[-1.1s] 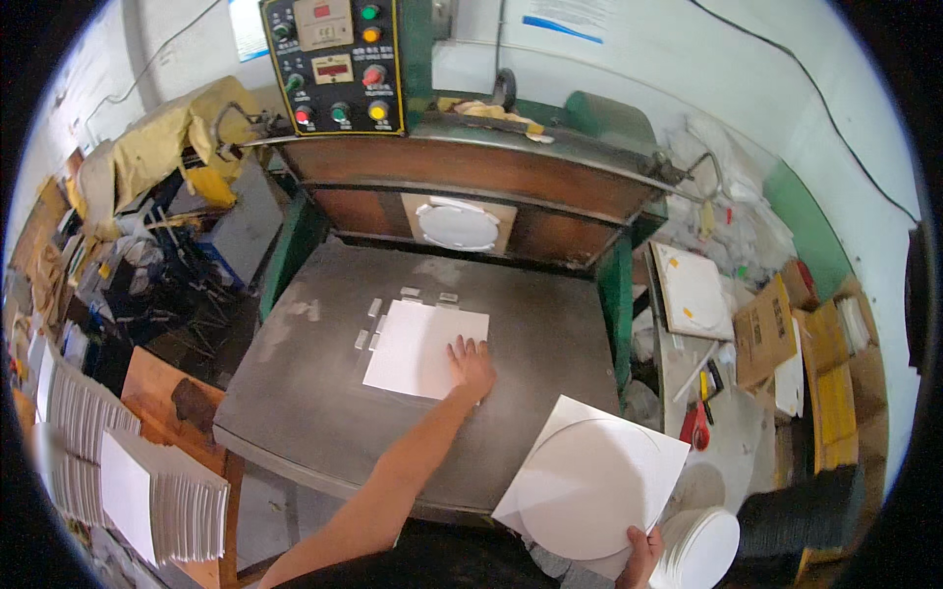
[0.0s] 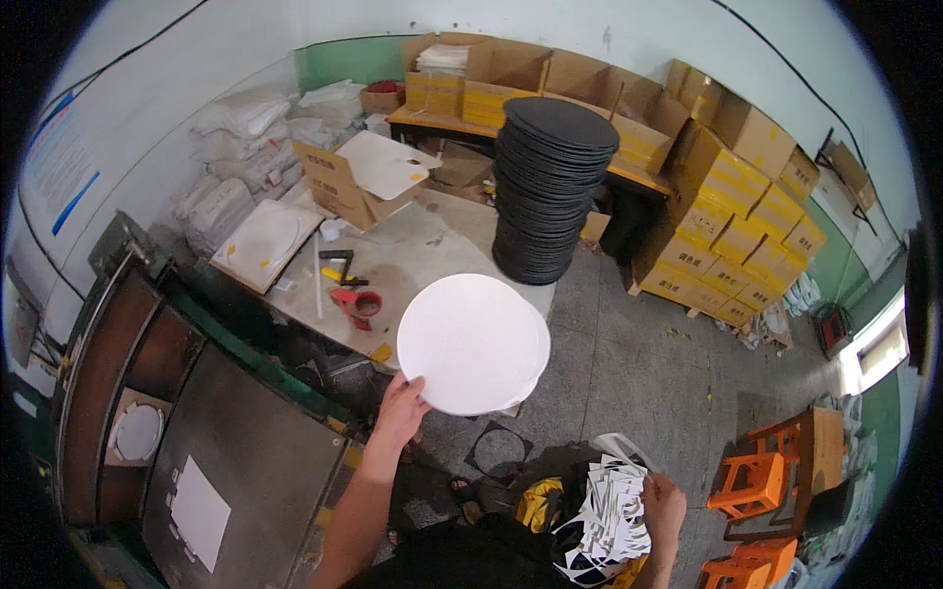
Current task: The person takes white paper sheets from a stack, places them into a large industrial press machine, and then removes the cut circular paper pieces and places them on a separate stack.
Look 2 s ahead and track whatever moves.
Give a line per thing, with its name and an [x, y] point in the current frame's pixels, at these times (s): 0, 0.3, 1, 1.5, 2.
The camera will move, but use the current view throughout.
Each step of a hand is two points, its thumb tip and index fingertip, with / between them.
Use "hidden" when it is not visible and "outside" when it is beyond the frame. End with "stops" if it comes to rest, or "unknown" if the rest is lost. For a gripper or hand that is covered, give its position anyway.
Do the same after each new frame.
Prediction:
white paper disc: [473, 343] [475, 343] [489, 305] hidden hidden
white paper offcut frame: [625, 452] [650, 505] hidden hidden hidden
left hand: [421, 380]/[423, 362] [443, 366]/[440, 357] [352, 573]/[341, 569] unknown
right hand: [648, 483]/[647, 487] [607, 526]/[619, 517] [489, 450]/[491, 450] [387, 540]/[388, 534] [400, 543]/[404, 539]

